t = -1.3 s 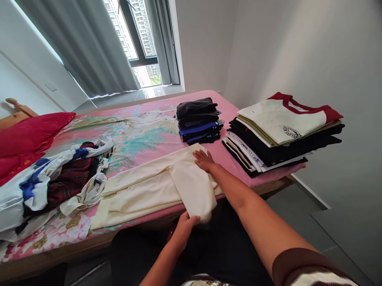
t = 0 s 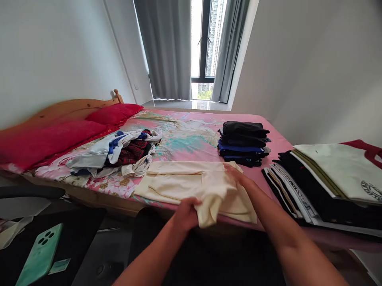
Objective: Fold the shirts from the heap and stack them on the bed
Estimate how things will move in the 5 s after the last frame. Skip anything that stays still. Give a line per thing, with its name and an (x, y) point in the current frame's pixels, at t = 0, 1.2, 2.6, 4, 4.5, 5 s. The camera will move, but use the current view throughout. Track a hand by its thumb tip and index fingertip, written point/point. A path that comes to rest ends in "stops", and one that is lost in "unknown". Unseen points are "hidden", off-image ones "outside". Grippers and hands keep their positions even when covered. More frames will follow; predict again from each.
cream long-sleeved sweatshirt: (194, 187) (194, 187) (189, 183) stops
left hand: (200, 202)/(211, 194) (158, 178)/(157, 173) (201, 178)/(200, 181) (178, 171)/(178, 165) (207, 190)/(211, 181) (206, 187)/(211, 180)
right hand: (229, 162)/(225, 160) (229, 179)/(230, 174) (218, 158)/(220, 163) (198, 174)/(197, 168) (230, 163)/(230, 167) (231, 160)/(233, 166)

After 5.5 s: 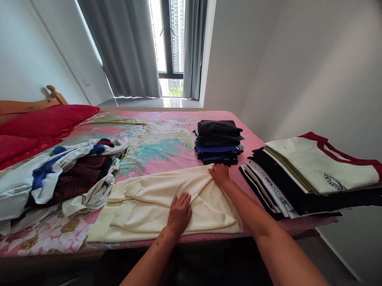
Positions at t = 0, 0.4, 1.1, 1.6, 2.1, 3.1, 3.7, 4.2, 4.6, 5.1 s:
cream long-sleeved sweatshirt: (167, 203) (170, 205) (171, 209) (179, 208) (174, 208) (177, 205) (176, 206) (177, 206) (175, 207) (178, 210)
left hand: (189, 206)/(193, 196) (168, 188)/(170, 180) (106, 210)/(109, 203) (87, 239)/(95, 224) (86, 225)/(93, 219) (132, 201)/(139, 190) (131, 195)/(138, 189) (133, 189)/(133, 185) (104, 202)/(107, 197) (90, 228)/(96, 225)
right hand: (210, 167)/(212, 171) (183, 184)/(184, 177) (185, 193)/(189, 182) (134, 204)/(132, 197) (139, 204)/(138, 204) (139, 205)/(138, 204) (139, 206)/(137, 204) (138, 201)/(134, 201) (136, 202)/(134, 196) (134, 202)/(134, 196)

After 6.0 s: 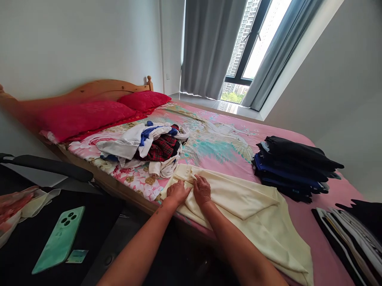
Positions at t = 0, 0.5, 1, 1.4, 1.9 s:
cream long-sleeved sweatshirt: (232, 210) (233, 210) (232, 210) (229, 207) (222, 205)
left hand: (189, 189)/(183, 185) (177, 185)/(176, 182) (174, 185)/(175, 183) (191, 183)/(192, 173) (167, 177)/(169, 174)
right hand: (195, 180)/(194, 175) (187, 177)/(185, 171) (180, 179)/(181, 173) (212, 186)/(213, 178) (230, 194)/(228, 185)

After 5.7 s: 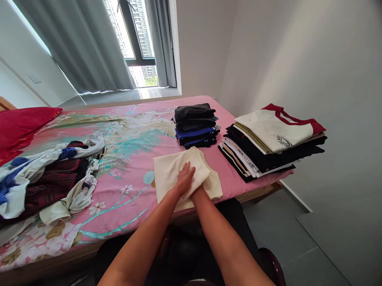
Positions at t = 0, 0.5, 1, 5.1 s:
cream long-sleeved sweatshirt: (182, 179) (153, 186) (147, 193) (149, 191)
left hand: (194, 168)/(192, 162) (68, 184)/(94, 175) (87, 203)/(88, 200) unknown

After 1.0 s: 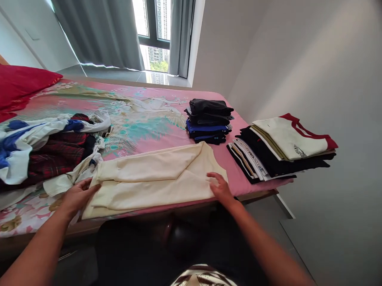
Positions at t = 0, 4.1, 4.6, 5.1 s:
cream long-sleeved sweatshirt: (160, 179) (163, 177) (161, 177) (169, 178)
right hand: (210, 185)/(206, 176) (201, 186)/(195, 184) (198, 189)/(197, 176) (200, 191)/(199, 177)

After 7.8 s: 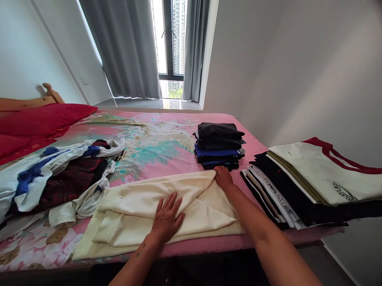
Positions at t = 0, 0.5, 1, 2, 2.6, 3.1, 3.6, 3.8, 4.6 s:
cream long-sleeved sweatshirt: (164, 213) (164, 211) (166, 210) (168, 210) (170, 211) (173, 212) (168, 215) (171, 213) (165, 215)
left hand: (181, 214)/(182, 199) (181, 213)/(183, 198) (181, 212)/(183, 198) (181, 212)/(183, 199) (153, 203)/(153, 193) unknown
right hand: (217, 174)/(215, 171) (216, 173)/(217, 173) (218, 173)/(217, 172) (225, 168)/(223, 166) (185, 191)/(185, 184) (201, 179)/(201, 181) (189, 178)/(187, 174) (169, 195)/(170, 186) (165, 203)/(167, 191)

